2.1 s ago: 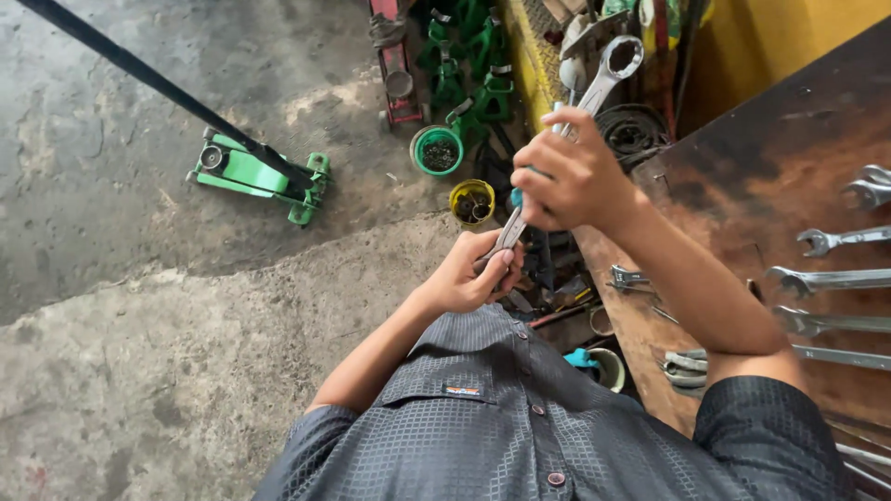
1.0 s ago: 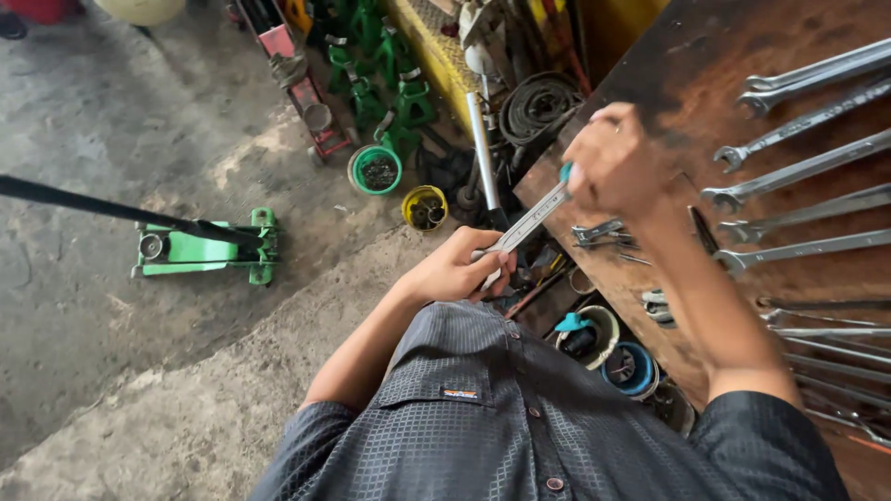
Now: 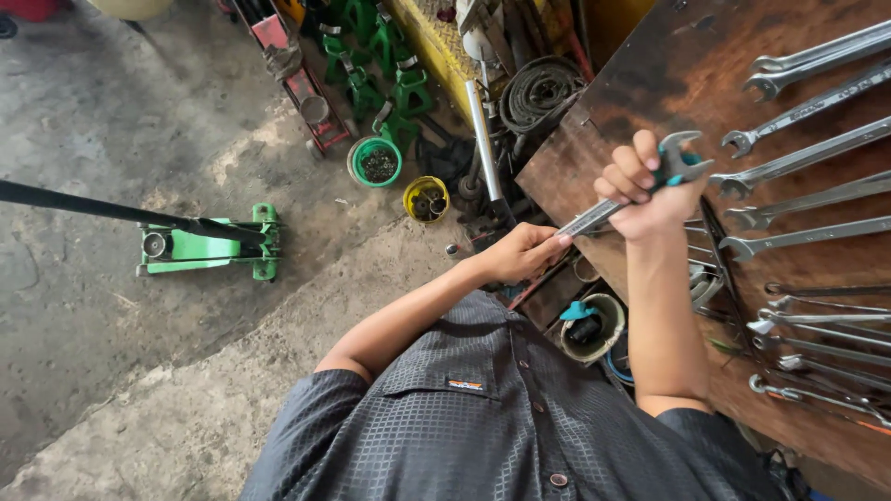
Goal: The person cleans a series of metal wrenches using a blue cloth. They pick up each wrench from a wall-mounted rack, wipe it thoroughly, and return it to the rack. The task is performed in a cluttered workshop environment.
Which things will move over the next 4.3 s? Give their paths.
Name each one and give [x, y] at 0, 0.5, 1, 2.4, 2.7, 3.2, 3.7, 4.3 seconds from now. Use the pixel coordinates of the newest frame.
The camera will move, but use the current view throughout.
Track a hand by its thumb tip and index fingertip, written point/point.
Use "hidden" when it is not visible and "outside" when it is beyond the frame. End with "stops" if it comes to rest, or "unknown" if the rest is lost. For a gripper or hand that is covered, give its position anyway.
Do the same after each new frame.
large silver combination wrench: [601, 213] [661, 217] [680, 276] [788, 386] [772, 367] [770, 385] [715, 359] [815, 368]
blue cloth: [679, 170] [663, 222] [750, 277] outside [867, 368] [800, 365] [747, 363] [753, 373]
left hand: [567, 240]/[550, 262] [605, 256]/[585, 285] [626, 294]/[601, 309] [704, 374]/[668, 383] [700, 360]/[665, 370] [703, 372]/[668, 379] [720, 351]/[697, 372] [685, 382]/[669, 384]
right hand: [701, 140]/[657, 177] [674, 204]/[644, 229] [797, 264]/[747, 253] outside/[881, 374] [788, 346]/[782, 349] [778, 371]/[777, 378] [762, 360]/[747, 360] [774, 354]/[755, 362]

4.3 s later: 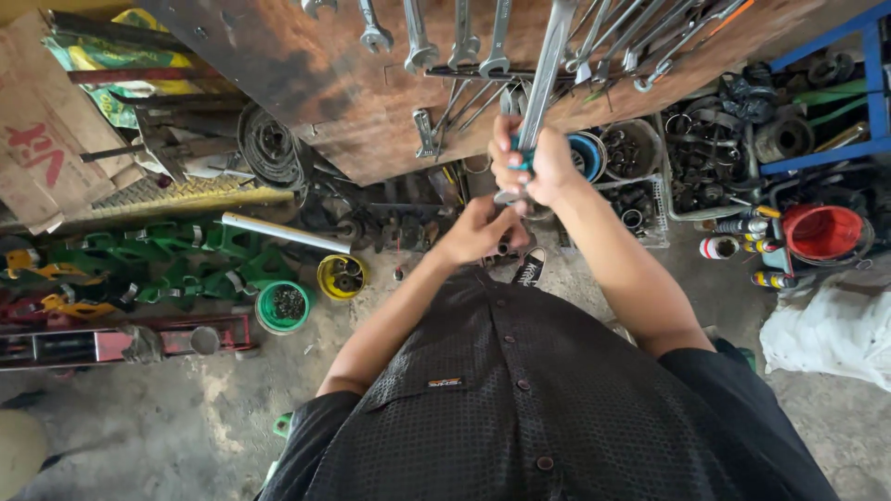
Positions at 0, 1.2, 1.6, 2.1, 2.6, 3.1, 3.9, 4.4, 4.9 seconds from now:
large silver combination wrench: [539, 97] [516, 170] [507, 157] [517, 166] [514, 175] [502, 187] [494, 175] [523, 160] [532, 142]
blue cloth: [522, 153] [599, 74] [574, 84] [579, 86] [578, 87] [572, 111] [561, 84] [548, 135] [543, 144]
left hand: [520, 206]/[524, 215] [506, 206]/[505, 226] [499, 197]/[501, 220] [502, 207]/[502, 234] [494, 208]/[491, 249] [485, 218]/[477, 246] [480, 203]/[478, 236] [509, 185]/[514, 218] [512, 187]/[511, 217]
right hand: [512, 128]/[512, 148] [643, 37]/[596, 51] [571, 79]/[584, 46] [583, 86]/[582, 63] [565, 94]/[579, 82] [572, 115]/[573, 90] [557, 89]/[562, 67] [601, 77]/[534, 109] [519, 120]/[512, 161]

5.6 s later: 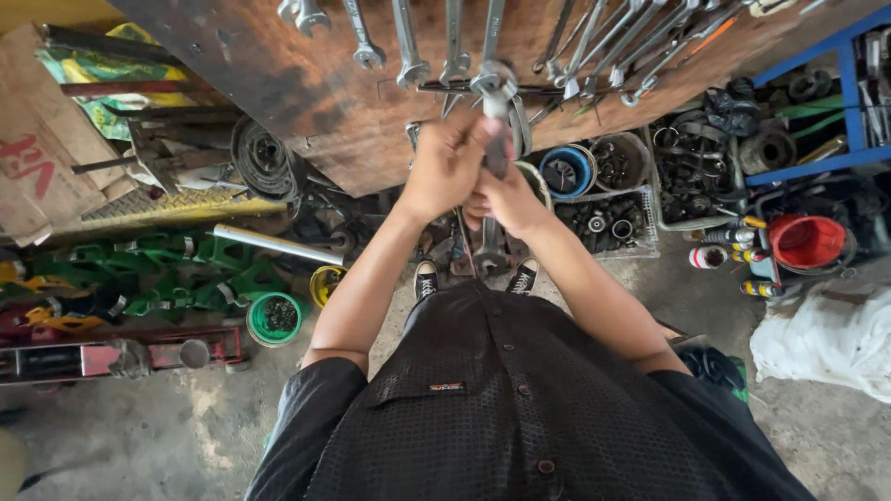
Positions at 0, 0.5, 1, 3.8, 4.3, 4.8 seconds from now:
large silver combination wrench: [494, 174] [439, 147] [450, 206] [356, 99] [372, 77] [397, 53]
blue cloth: [493, 188] [470, 210] [447, 112] [380, 12] [406, 61] [435, 101]
silver combination wrench: [404, 28] [404, 28] [404, 28] [403, 63] [424, 68] [448, 99]
left hand: [497, 124]/[505, 139] [422, 59]/[433, 86] [426, 104]/[456, 105] [336, 19]/[355, 43] outside/[381, 13] outside
right hand: [467, 166]/[483, 190] [443, 216]/[454, 213] [448, 120]/[436, 86] [388, 1]/[396, 4] [409, 26]/[423, 8] [429, 61]/[452, 53]

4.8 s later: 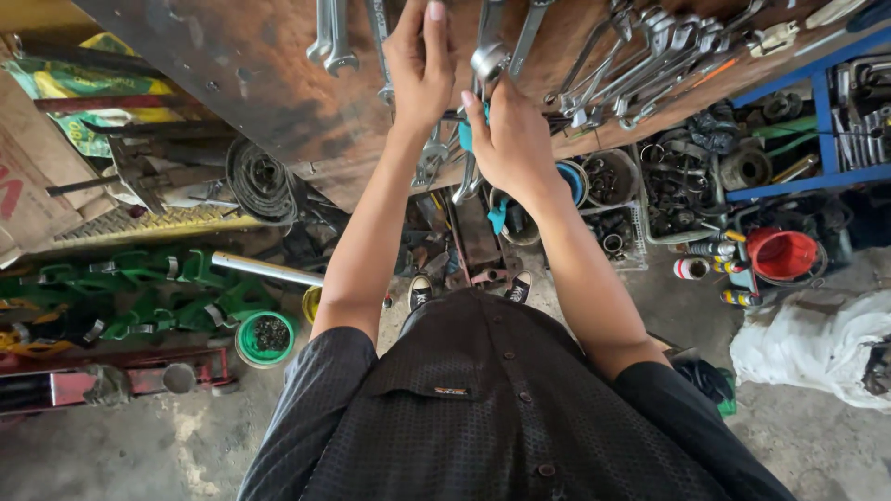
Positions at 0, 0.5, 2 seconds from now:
large silver combination wrench: [432, 84] hidden [444, 202]
blue cloth: [469, 132] [484, 148] [483, 210]
silver combination wrench: [477, 128] [490, 141] [485, 184]
left hand: [435, 4]/[446, 25] outside/[454, 3] [470, 219]/[480, 207]
right hand: [466, 94]/[487, 85] [481, 112]/[506, 118] [473, 177]/[466, 186]

